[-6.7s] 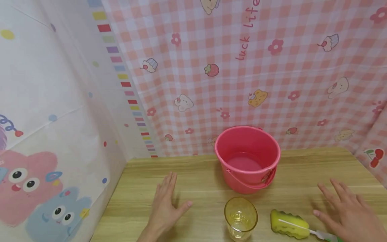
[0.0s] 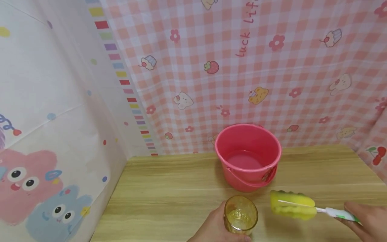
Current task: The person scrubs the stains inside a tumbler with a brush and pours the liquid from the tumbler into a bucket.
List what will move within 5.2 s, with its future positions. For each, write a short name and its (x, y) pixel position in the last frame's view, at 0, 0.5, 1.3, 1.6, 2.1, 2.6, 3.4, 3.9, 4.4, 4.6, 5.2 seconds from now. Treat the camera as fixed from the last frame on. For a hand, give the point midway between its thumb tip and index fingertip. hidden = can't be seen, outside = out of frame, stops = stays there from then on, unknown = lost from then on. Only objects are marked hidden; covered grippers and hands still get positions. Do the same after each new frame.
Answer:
yellow sponge brush with green and white handle: (320, 210) (315, 202) (296, 197) (290, 198) (282, 199) (274, 200) (262, 199) (253, 204) (248, 207) stops
right hand: (338, 214) (331, 205) (310, 197) (303, 194) (296, 193) (289, 186) (271, 178) (260, 182) (254, 191) (252, 193) (249, 192)

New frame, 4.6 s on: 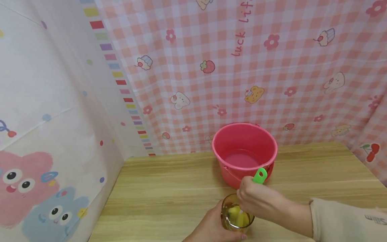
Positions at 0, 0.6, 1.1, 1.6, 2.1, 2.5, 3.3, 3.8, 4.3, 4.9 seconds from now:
yellow sponge brush with green and white handle: (244, 206) (243, 205) (244, 207) (241, 208) (237, 201) (240, 200) (242, 205) (238, 199) (242, 197) (246, 197)
right hand: (248, 191) (245, 191) (248, 193) (241, 196) (236, 183) (241, 181) (244, 191) (239, 179) (244, 173) (251, 176)

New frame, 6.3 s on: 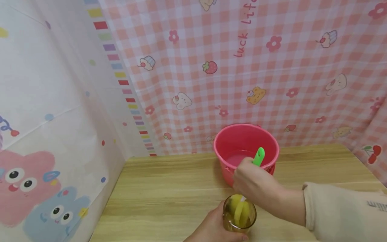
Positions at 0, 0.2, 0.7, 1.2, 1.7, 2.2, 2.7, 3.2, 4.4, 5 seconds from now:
yellow sponge brush with green and white handle: (245, 195) (248, 195) (252, 198) (251, 201) (241, 196) (252, 190) (256, 196) (243, 194) (258, 195) (247, 195)
right hand: (248, 169) (254, 172) (261, 176) (260, 181) (248, 172) (263, 163) (266, 173) (252, 167) (270, 174) (258, 174)

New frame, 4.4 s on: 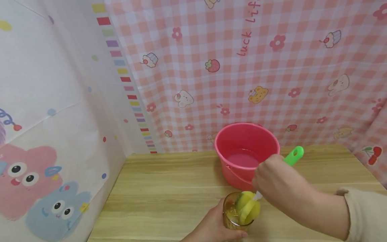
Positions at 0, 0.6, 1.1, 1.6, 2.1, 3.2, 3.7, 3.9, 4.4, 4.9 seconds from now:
yellow sponge brush with green and white handle: (259, 194) (248, 193) (259, 186) (262, 193) (253, 196) (271, 190) (282, 194) (286, 195) (291, 198) (296, 201)
right hand: (271, 173) (260, 173) (271, 167) (275, 173) (268, 172) (285, 176) (300, 187) (304, 190) (311, 193) (314, 193)

